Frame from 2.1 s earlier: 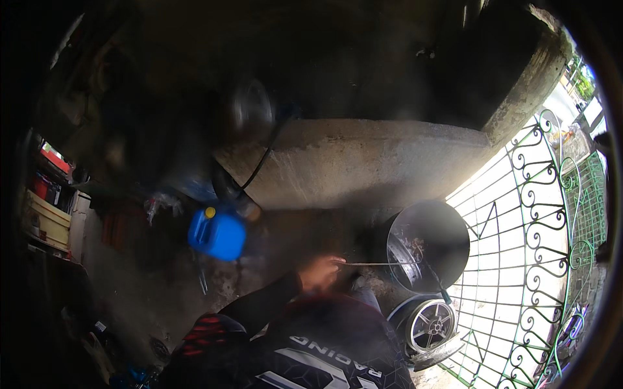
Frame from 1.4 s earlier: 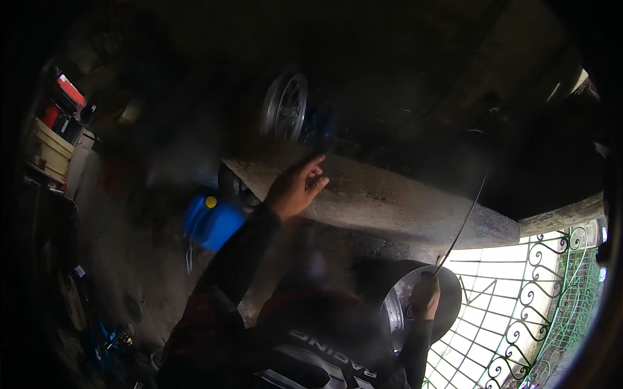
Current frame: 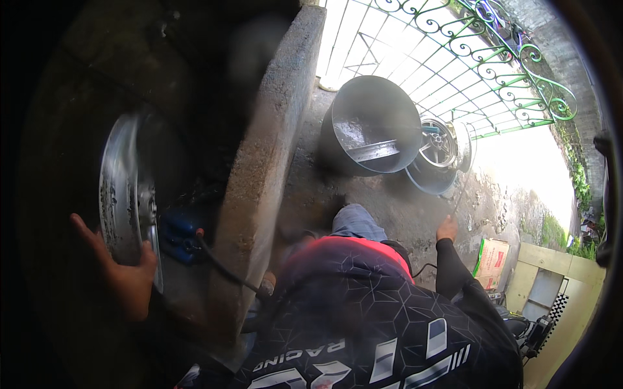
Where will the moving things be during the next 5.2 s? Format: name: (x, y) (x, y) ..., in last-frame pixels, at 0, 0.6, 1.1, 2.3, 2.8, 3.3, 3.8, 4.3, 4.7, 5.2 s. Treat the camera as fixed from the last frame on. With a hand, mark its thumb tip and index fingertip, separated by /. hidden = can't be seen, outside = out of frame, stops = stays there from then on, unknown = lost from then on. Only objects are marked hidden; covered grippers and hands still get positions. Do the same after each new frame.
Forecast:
thin hooked metal rod: (465, 177) (485, 151) (465, 161) (448, 149) (428, 138) (373, 107) (366, 151) (370, 143) (389, 129) (359, 153)
silver spoked wheel rim: (131, 199) (406, 93) (384, 103) (366, 122) (358, 136) (361, 135) (361, 135) (361, 135) (380, 125) (373, 130)
long ladle with blue handle: (421, 129) (421, 129) (421, 129) (421, 129) (421, 129) (421, 129) (406, 137) (399, 132) (399, 131) (393, 129)
left hand: (132, 251)/(72, 220) (393, 84)/(386, 42) (375, 117)/(373, 88) (360, 134)/(380, 123) (353, 148)/(362, 138) (386, 148)/(382, 145) (381, 200)/(368, 193) (366, 167)/(360, 162) (384, 149)/(374, 149) (362, 199)/(349, 188)
right hand: (449, 214)/(450, 218) (473, 198)/(472, 203) (459, 205)/(457, 208) (449, 197)/(447, 203) (436, 188)/(435, 192) (394, 158)/(389, 163) (414, 151)/(417, 157) (405, 148)/(408, 151) stops

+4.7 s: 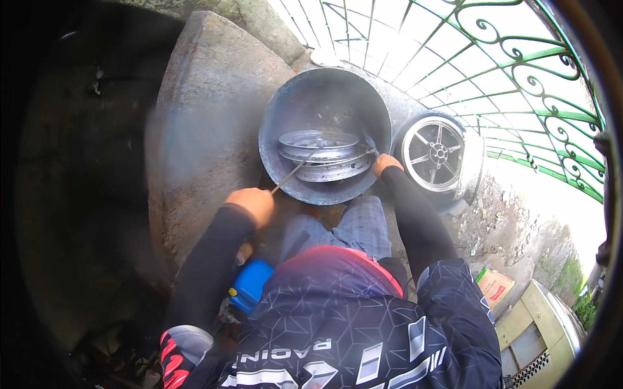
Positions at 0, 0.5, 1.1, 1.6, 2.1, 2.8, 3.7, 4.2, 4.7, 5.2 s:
thin hooked metal rod: (295, 170) (269, 188) (270, 190) (269, 193) (269, 193) (270, 193) (268, 197) (270, 195) (266, 187) (268, 188)
long ladle with blue handle: (369, 142) (343, 148) (367, 129) (341, 137) (332, 151) (362, 127) (384, 155) (370, 132) (357, 144) (362, 179)
left hand: (260, 208)/(261, 200) (246, 246)/(244, 228) (251, 249)/(250, 228) (255, 250)/(252, 228) (255, 250)/(253, 228) (257, 248)/(254, 229) (257, 246)/(256, 230) (257, 246)/(255, 229) (252, 231)/(253, 216) (259, 220)/(260, 206)
right hand: (375, 166)/(378, 165) (357, 180)/(363, 172) (399, 161)/(396, 149) (351, 162)/(357, 162) (362, 190)/(363, 172) (386, 147)/(384, 140) (435, 203)/(430, 178) (388, 156)/(387, 144) (391, 168)/(386, 168) (424, 228)/(416, 207)

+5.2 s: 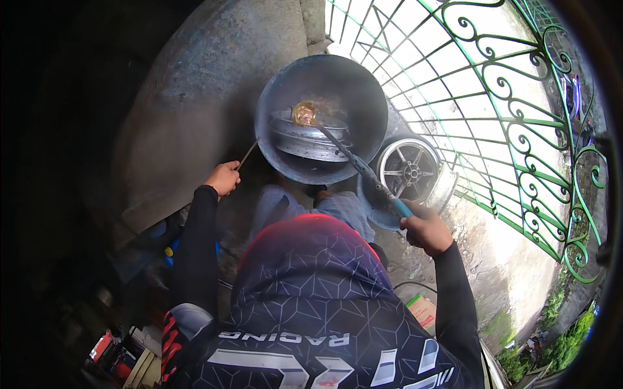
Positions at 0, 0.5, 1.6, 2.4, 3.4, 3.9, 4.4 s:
thin hooked metal rod: (253, 146) (260, 146) (310, 144) (263, 132) (272, 119) (288, 117) (302, 134)
silver spoked wheel rim: (310, 127) (311, 127) (311, 126) (315, 120) (328, 119) (336, 109) (337, 107)
long ladle with blue handle: (357, 162) (371, 164) (370, 133) (349, 134) (361, 137) (390, 141) (380, 134)
left hand: (234, 175)/(238, 162) (246, 173)/(249, 156) (290, 173)/(282, 176) (226, 181)/(231, 164) (260, 180)/(261, 162) (270, 172)/(272, 156) (294, 167)/(292, 155)
right hand: (406, 221)/(398, 203) (418, 239)/(419, 210) (382, 171)/(387, 157) (370, 167)/(366, 167) (400, 192)/(391, 174) (412, 209)/(419, 183) (400, 212)/(406, 182)

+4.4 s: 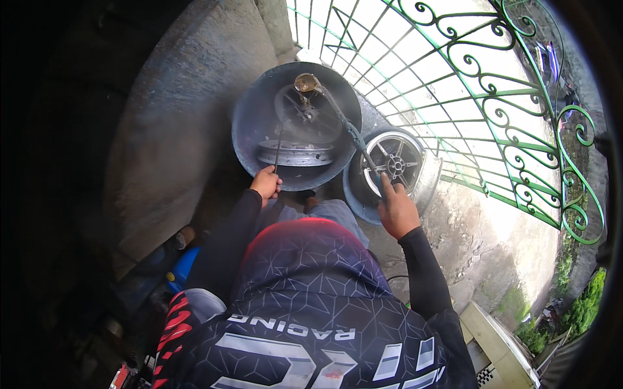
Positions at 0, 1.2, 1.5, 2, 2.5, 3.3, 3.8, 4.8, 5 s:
thin hooked metal rod: (279, 144) (277, 168) (256, 191) (255, 195) (251, 194) (233, 174) (253, 138) (277, 95) (272, 89)
silver spoked wheel rim: (308, 113) (300, 123) (292, 130) (282, 133) (280, 131) (280, 133) (284, 138) (306, 119) (312, 116)
long ladle with blue handle: (352, 132) (358, 141) (339, 127) (324, 133) (308, 136) (321, 126) (339, 150) (364, 149) (365, 153)
left hand: (275, 177)/(273, 166) (265, 211)/(272, 203) (229, 240)/(231, 233) (231, 241)/(231, 227) (224, 241)/(225, 226) (214, 189)/(218, 177) (222, 136)/(230, 123) (240, 90)/(239, 84) (241, 80)/(239, 76)
right hand: (384, 206)/(385, 175) (388, 206)/(386, 181) (350, 150)/(352, 144) (342, 162)/(341, 158) (330, 177)/(333, 155) (347, 147)/(344, 150) (393, 200)/(379, 181) (402, 230)/(405, 196) (396, 234)/(401, 202)

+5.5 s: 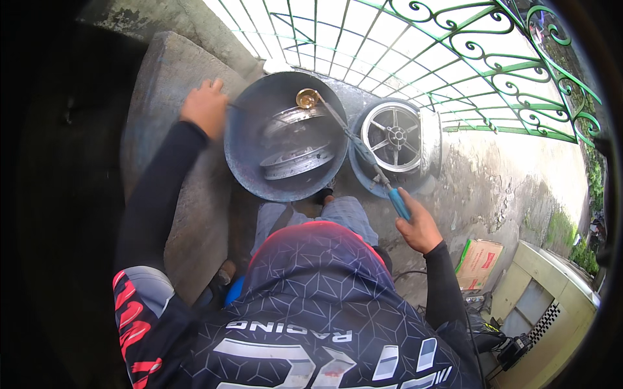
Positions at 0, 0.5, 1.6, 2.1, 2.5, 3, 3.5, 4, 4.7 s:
thin hooked metal rod: (248, 112) (279, 94) hidden hidden hidden (177, 126) (117, 118) (165, 142) (178, 160)
silver spoked wheel rim: (294, 121) (296, 120) (296, 111) (314, 96) (291, 107) (257, 154) (277, 112) (285, 120) (300, 135)
long ladle with blue handle: (359, 146) (360, 146) (365, 153) (367, 156) (368, 152) (364, 146) (347, 127) (329, 138) (340, 125)
left hand: (221, 103)/(218, 101) (260, 76)/(249, 74) (378, 108)/(383, 88) (322, 60)/(317, 62) (231, 80)/(235, 88) unknown
right hand: (400, 220)/(403, 189) (396, 221)/(400, 190) (388, 230)/(393, 200) (398, 235)/(400, 205) (404, 224)/(405, 195) (403, 210)/(404, 182) (372, 156)/(370, 139) (333, 157)/(333, 155) (365, 143)/(361, 147)

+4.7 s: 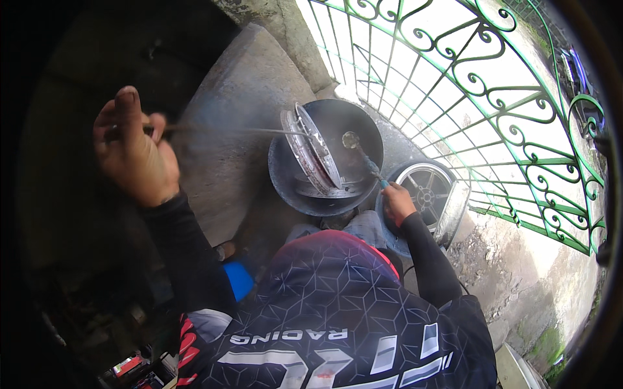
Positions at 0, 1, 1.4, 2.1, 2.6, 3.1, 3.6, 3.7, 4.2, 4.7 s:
thin hooked metal rod: (229, 130) (270, 201) (278, 211) (278, 209) (278, 211) (278, 211) (278, 211) (277, 212) (271, 216) (268, 216)
silver spoked wheel rim: (312, 150) (306, 169) (301, 174) (305, 165) (307, 164) (309, 165) (307, 165) (306, 165) (295, 178) (292, 177)
long ladle with blue handle: (371, 164) (355, 156) (333, 181) (353, 165) (323, 165) (336, 161) (328, 160) (324, 163) (313, 190) (319, 200)
left hand: (130, 92)/(121, 106) (254, 217)/(246, 212) (258, 257)/(256, 253) (256, 259)/(255, 255) stops
right hand: (385, 187)/(381, 190) (378, 180)/(374, 175) (360, 225)/(364, 199) (354, 192)/(361, 177) (331, 191)/(339, 179) (348, 198)/(355, 180) (348, 176)/(345, 179) (350, 181)/(345, 180) (356, 234)/(356, 215) (364, 270)/(361, 236)

